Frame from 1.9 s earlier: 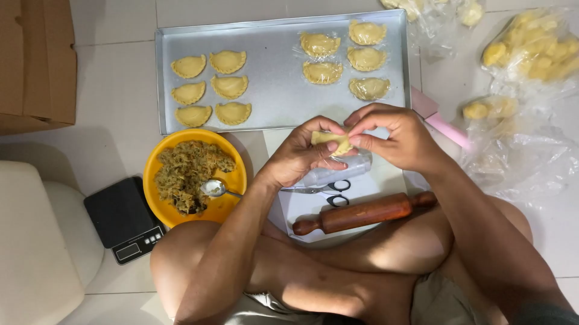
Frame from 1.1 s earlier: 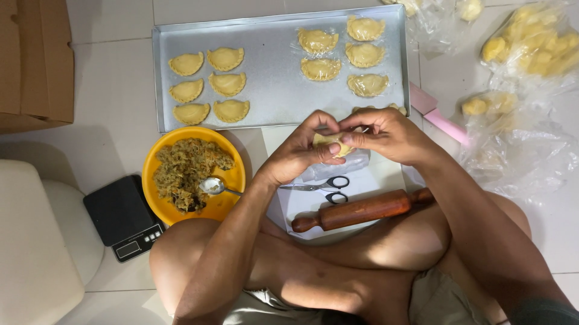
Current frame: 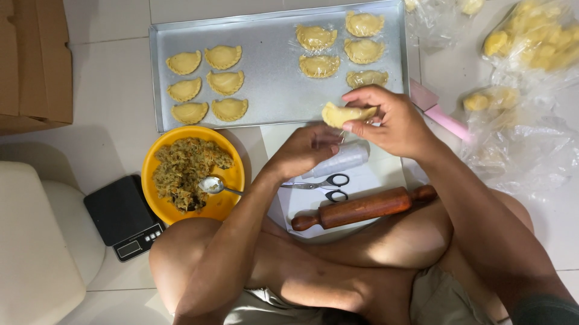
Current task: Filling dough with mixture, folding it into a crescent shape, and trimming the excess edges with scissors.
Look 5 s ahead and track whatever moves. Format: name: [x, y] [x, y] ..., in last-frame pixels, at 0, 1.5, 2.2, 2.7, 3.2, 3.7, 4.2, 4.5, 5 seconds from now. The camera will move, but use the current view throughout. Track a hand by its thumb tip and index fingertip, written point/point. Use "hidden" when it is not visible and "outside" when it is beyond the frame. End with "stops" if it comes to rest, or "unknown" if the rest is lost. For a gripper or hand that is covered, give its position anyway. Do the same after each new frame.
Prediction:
crescent pastry: [346, 114] [327, 106] [310, 99] [314, 101] [316, 102] [326, 112] stops
black-handled scissors: [318, 186] [319, 186] [315, 186] [318, 191] [405, 130] [377, 127] [371, 129] [365, 135] [350, 142]
left hand: [336, 149]/[341, 131] [320, 109]/[324, 93] [312, 110]/[304, 84] [316, 116]/[309, 86] [320, 119]/[315, 91] [325, 129]/[323, 100] stops
right hand: [351, 127]/[349, 98] [336, 199]/[350, 206] [339, 187]/[342, 188] [335, 189]/[340, 191] [418, 163]/[419, 119] [403, 153]/[412, 121] [400, 141]/[419, 125] [394, 144]/[411, 130] [374, 165]/[390, 136]

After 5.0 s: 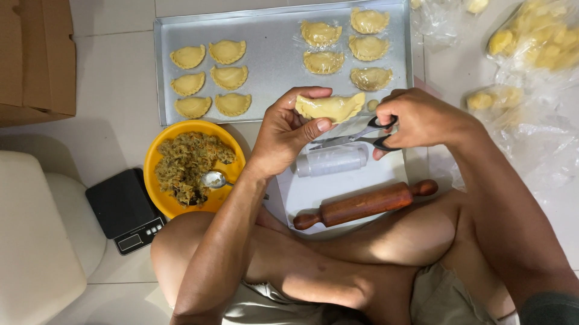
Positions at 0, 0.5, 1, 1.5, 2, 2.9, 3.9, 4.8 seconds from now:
crescent pastry: [331, 107] [331, 109] [309, 93] [319, 100] [339, 109] [350, 124] [350, 132] [354, 82]
black-handled scissors: [354, 137] [338, 145] [324, 189] [308, 186] stops
left hand: [327, 125]/[325, 93] [328, 126]/[326, 93] [307, 105]/[304, 75] [304, 108]/[312, 87] [292, 96]/[340, 93] [345, 145]/[347, 99] [326, 115]/[333, 102] [295, 103]/[299, 97]
right hand: [377, 161]/[394, 132] [360, 161]/[377, 140] [344, 206]/[345, 191] [342, 151]/[345, 147] [370, 123]/[361, 132] [354, 153]/[359, 99] [379, 104]/[384, 92] [350, 97]/[355, 73]

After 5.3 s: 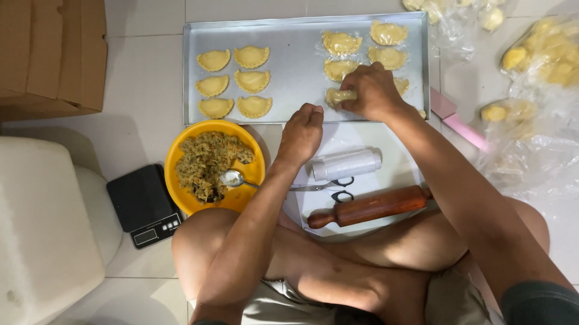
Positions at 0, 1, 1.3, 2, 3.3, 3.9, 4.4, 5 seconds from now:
roll of plastic wrap: [346, 165] [346, 174] [347, 171] [361, 173] stops
left hand: [318, 106]/[323, 114] [332, 168]/[327, 145] [336, 153]/[333, 134] [351, 133]/[351, 120] [353, 121]/[373, 112] [356, 135]/[372, 132] [342, 128]/[362, 126] [351, 133]/[374, 127]
right hand: [342, 107]/[343, 92] [360, 188]/[359, 146] [356, 180]/[354, 139] [351, 163]/[356, 153] [383, 105]/[389, 93] [275, 107]/[277, 98] [261, 110]/[265, 94] [256, 107]/[248, 96]

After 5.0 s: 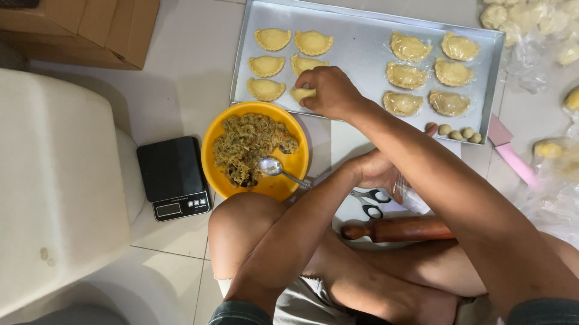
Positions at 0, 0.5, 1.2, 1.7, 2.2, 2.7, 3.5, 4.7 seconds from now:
crescent pastry: [305, 94] [459, 95] [440, 176] [440, 163] [435, 169] [432, 161] [430, 151] [427, 149]
left hand: [406, 146]/[424, 144] [419, 133]/[435, 124] [423, 141]/[439, 123] [432, 172]/[443, 126] [435, 173]/[448, 130] [430, 154]/[433, 147] [423, 144]/[425, 134] [422, 159]/[429, 118]
right hand: [304, 100]/[298, 87] [473, 102]/[474, 82] [436, 187]/[440, 166] [433, 173]/[442, 154] [447, 161]/[438, 156] [443, 154]/[449, 149] [440, 165]/[441, 159] [428, 155]/[420, 137]

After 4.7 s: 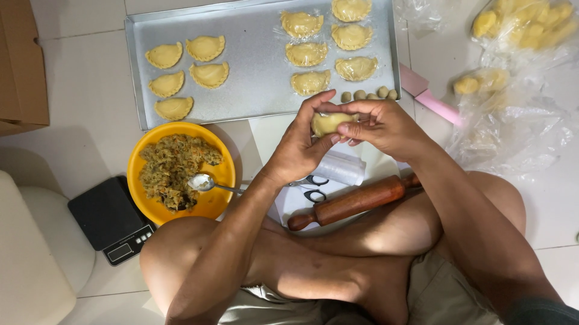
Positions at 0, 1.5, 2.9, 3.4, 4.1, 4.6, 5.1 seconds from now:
crescent pastry: [334, 124] [303, 104] [309, 106] [311, 113] [311, 113] [306, 110] [287, 95]
black-handled scissors: [299, 183] [299, 183] [380, 119] [355, 133] [333, 138] [319, 148] [287, 190]
left hand: [335, 134]/[328, 92] [307, 104]/[310, 84] [311, 113]/[318, 91] [312, 118]/[321, 96] [311, 114]/[320, 90] [305, 108]/[313, 82] [277, 98]/[286, 72]
right hand: [336, 129]/[330, 112] [356, 160]/[368, 141] [399, 151]/[408, 124] [378, 151]/[395, 133] [358, 158]/[369, 134] [343, 167]/[351, 154] [327, 196]/[326, 199]

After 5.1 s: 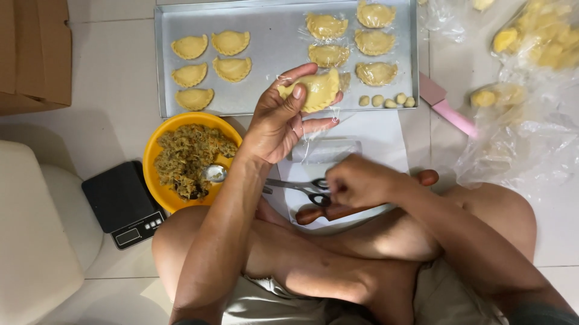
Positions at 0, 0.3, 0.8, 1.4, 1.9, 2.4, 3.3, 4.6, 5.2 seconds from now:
crescent pastry: [313, 91] [333, 105] [342, 119] [355, 134] [356, 143] [348, 141] [361, 136] [280, 28] [280, 28]
roll of plastic wrap: [327, 151] [327, 151] [327, 151] [327, 151] [327, 151] [327, 151] [327, 151] [327, 151] [313, 158]
left hand: [304, 93]/[314, 69] [316, 93]/[337, 77] [305, 89]/[355, 94] [346, 130]/[367, 102] [348, 142]/[352, 89] [338, 121]/[331, 82] [346, 119]/[349, 112] [287, 108]/[292, 115] [306, 164]/[310, 137]
right hand: [338, 196]/[338, 199] [339, 184]/[338, 117] [363, 141]/[341, 155] [414, 110]/[406, 84] [368, 123]/[377, 125] [345, 145]/[345, 120] [359, 140]/[357, 128] [305, 39]/[306, 53] [350, 178]/[357, 151]

